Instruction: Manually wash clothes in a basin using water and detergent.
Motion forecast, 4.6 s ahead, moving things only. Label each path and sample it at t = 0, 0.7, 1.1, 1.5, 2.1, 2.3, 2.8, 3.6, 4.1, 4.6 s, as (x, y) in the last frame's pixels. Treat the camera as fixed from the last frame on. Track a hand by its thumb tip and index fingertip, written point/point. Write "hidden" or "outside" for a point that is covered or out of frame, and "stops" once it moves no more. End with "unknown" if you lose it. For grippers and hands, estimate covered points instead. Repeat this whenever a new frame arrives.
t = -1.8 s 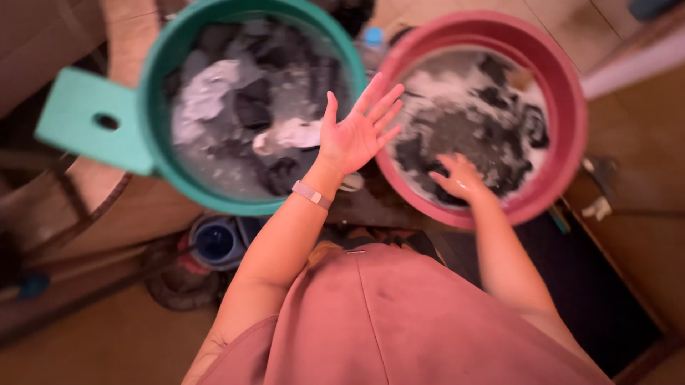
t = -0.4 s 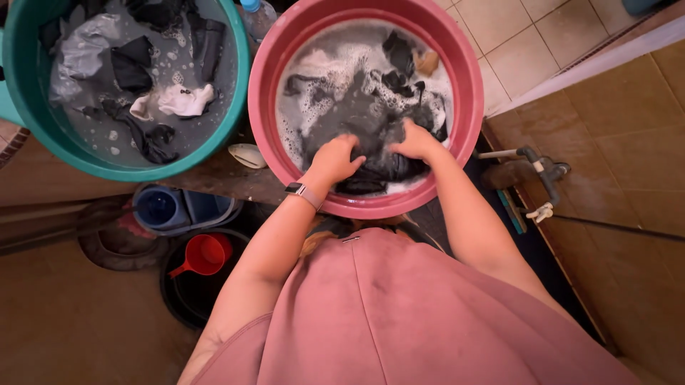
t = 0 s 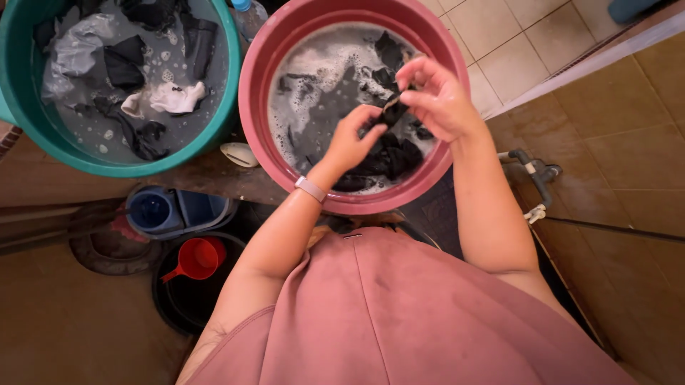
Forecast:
small white sock: hidden hidden (345, 97) (400, 118) (384, 122) (351, 116) (360, 118) (360, 115) (362, 132) (368, 90)
left hand: (384, 129)/(381, 117) (335, 96)/(331, 51) (331, 113)/(334, 91) (360, 139)/(360, 123) (356, 119)/(356, 122) (331, 111)/(331, 112) (360, 132)/(356, 119) (342, 121)/(349, 114) (342, 133)/(349, 129) (362, 77)/(369, 69)
right hand: (404, 97)/(405, 78) (359, 86)/(351, 71) (343, 108)/(343, 95) (412, 110)/(405, 98) (413, 114)/(419, 108) (416, 114)/(416, 106) (363, 129)/(361, 122) (364, 133)/(371, 116) (373, 136)/(374, 122) (365, 94)/(362, 77)

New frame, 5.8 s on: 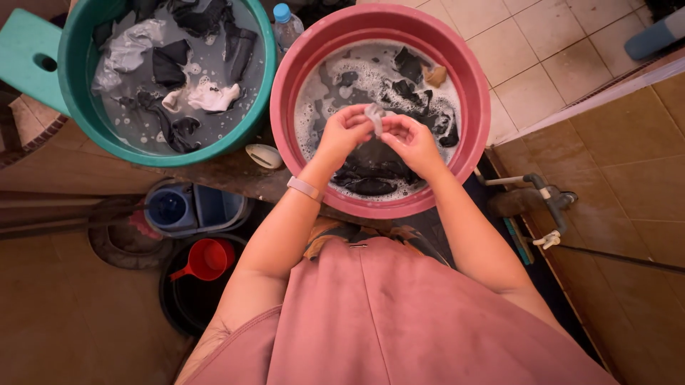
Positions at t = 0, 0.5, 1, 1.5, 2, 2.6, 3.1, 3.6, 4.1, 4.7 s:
small white sock: (375, 118) (383, 131) (385, 128) (360, 141) (378, 142) (383, 149) (389, 167) (391, 168) (381, 160) (384, 172)
left hand: (372, 124)/(372, 109) (371, 120)/(370, 121) (375, 128)/(374, 115) (356, 121)/(364, 128) (347, 122)/(355, 128) (365, 137)/(365, 142) (386, 156)/(391, 164) (393, 159)/(397, 167) (379, 151)/(378, 164) (389, 159)/(392, 166)
right hand: (384, 137)/(380, 122) (397, 118)/(397, 124) (392, 123)/(396, 110) (359, 164)/(354, 149) (402, 152)/(413, 150) (400, 135)/(404, 137) (395, 138)/(388, 153) (402, 141)/(397, 156) (382, 148)/(395, 146) (388, 140)/(386, 157)

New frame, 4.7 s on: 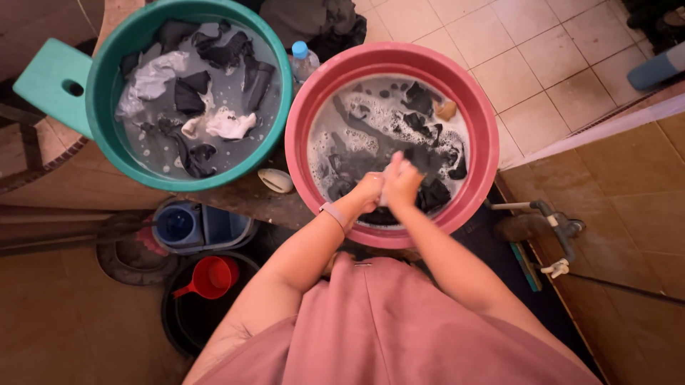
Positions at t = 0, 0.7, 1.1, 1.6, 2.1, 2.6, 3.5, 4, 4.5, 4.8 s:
small white sock: (386, 187) (388, 179) (393, 178) (398, 182) (398, 177) (385, 172) (395, 186) (388, 167) (369, 175) (368, 171)
left hand: (391, 175)/(394, 181) (393, 165)/(399, 177) (391, 162)/(400, 175) (398, 161)/(400, 177) (397, 161)/(403, 178) (388, 157)/(390, 168) (393, 162)/(398, 179) (380, 147)/(384, 162) (360, 174)/(357, 173) (369, 158)/(366, 165)
right hand: (391, 156)/(389, 172) (410, 151)/(401, 170) (403, 149)/(398, 168) (404, 154)/(395, 172) (412, 148)/(402, 166) (397, 150)/(390, 166) (414, 161)/(402, 175) (414, 131)/(407, 150) (372, 175)/(376, 169) (375, 154)/(373, 162)

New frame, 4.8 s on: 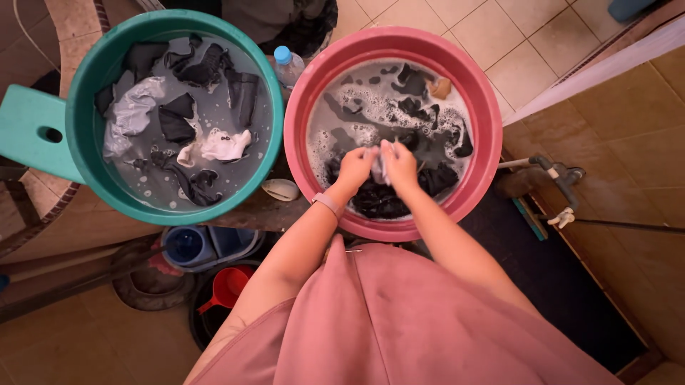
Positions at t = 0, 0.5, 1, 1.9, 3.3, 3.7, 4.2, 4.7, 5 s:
small white sock: (379, 166) (392, 162) (396, 171) (392, 179) (395, 188) (396, 197) (386, 190) (391, 168) (398, 170)
left hand: (378, 153)/(376, 160) (389, 146)/(395, 160) (392, 151)/(396, 165) (392, 166)/(386, 169) (404, 150)/(405, 164) (400, 149)/(403, 164) (379, 173)/(374, 172) (392, 149)/(394, 156) (399, 150)/(400, 160)
right hand: (384, 147)/(383, 155) (407, 128)/(399, 145) (414, 137)/(403, 152) (408, 162)/(409, 163) (407, 156)/(398, 161) (412, 153)/(409, 168) (397, 179)/(394, 186) (398, 145)/(396, 157) (401, 142)/(396, 155)

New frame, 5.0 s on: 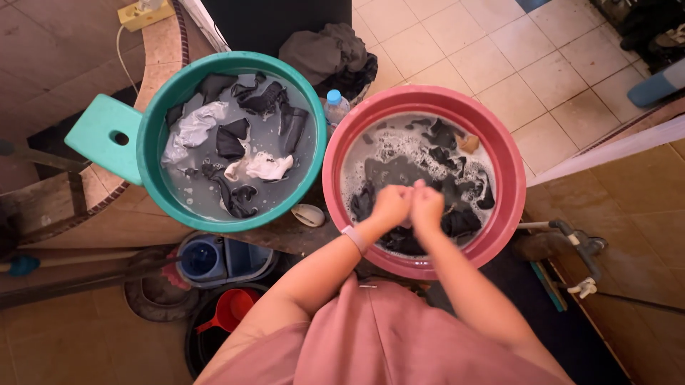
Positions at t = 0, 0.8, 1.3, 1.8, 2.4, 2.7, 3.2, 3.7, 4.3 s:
small white sock: (410, 209) (409, 219) (401, 232) (414, 232) (419, 221) (426, 222) (419, 226) (403, 232) (401, 231)
left hand: (413, 190)/(413, 200) (407, 201)/(402, 210) (411, 196)/(411, 202) (429, 193)/(425, 204) (431, 187)/(428, 201) (434, 192)/(430, 207) (425, 192)/(424, 207) (394, 214)/(386, 213) (406, 196)/(408, 209)
right hand: (416, 183)/(409, 194) (414, 194)/(409, 207) (414, 197)/(411, 204) (438, 193)/(427, 208) (435, 187)/(425, 197) (437, 188)/(428, 207) (430, 190)/(422, 204) (400, 211)/(404, 214) (413, 191)/(408, 205)

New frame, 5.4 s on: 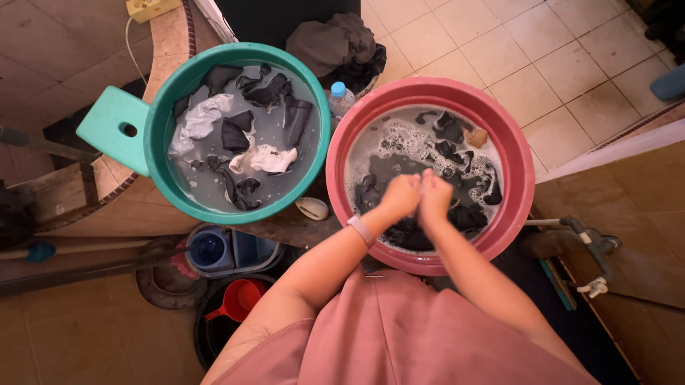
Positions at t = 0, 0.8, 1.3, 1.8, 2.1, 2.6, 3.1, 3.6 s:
small white sock: (420, 194) (424, 199) (419, 230) (404, 218) (417, 197) (423, 181) (413, 189) (412, 173)
left hand: (419, 174)/(418, 189) (422, 183)/(422, 191) (402, 207)/(397, 209) (407, 190)/(409, 196) (416, 178)/(416, 189) (424, 170)/(423, 182) (407, 156)/(409, 165) (408, 163)/(406, 163)
right hand: (431, 169)/(423, 188) (435, 170)/(428, 188) (412, 212)/(412, 214) (408, 181)/(404, 191) (422, 169)/(420, 186) (432, 162)/(429, 179) (426, 162)/(412, 174) (430, 168)/(430, 162)

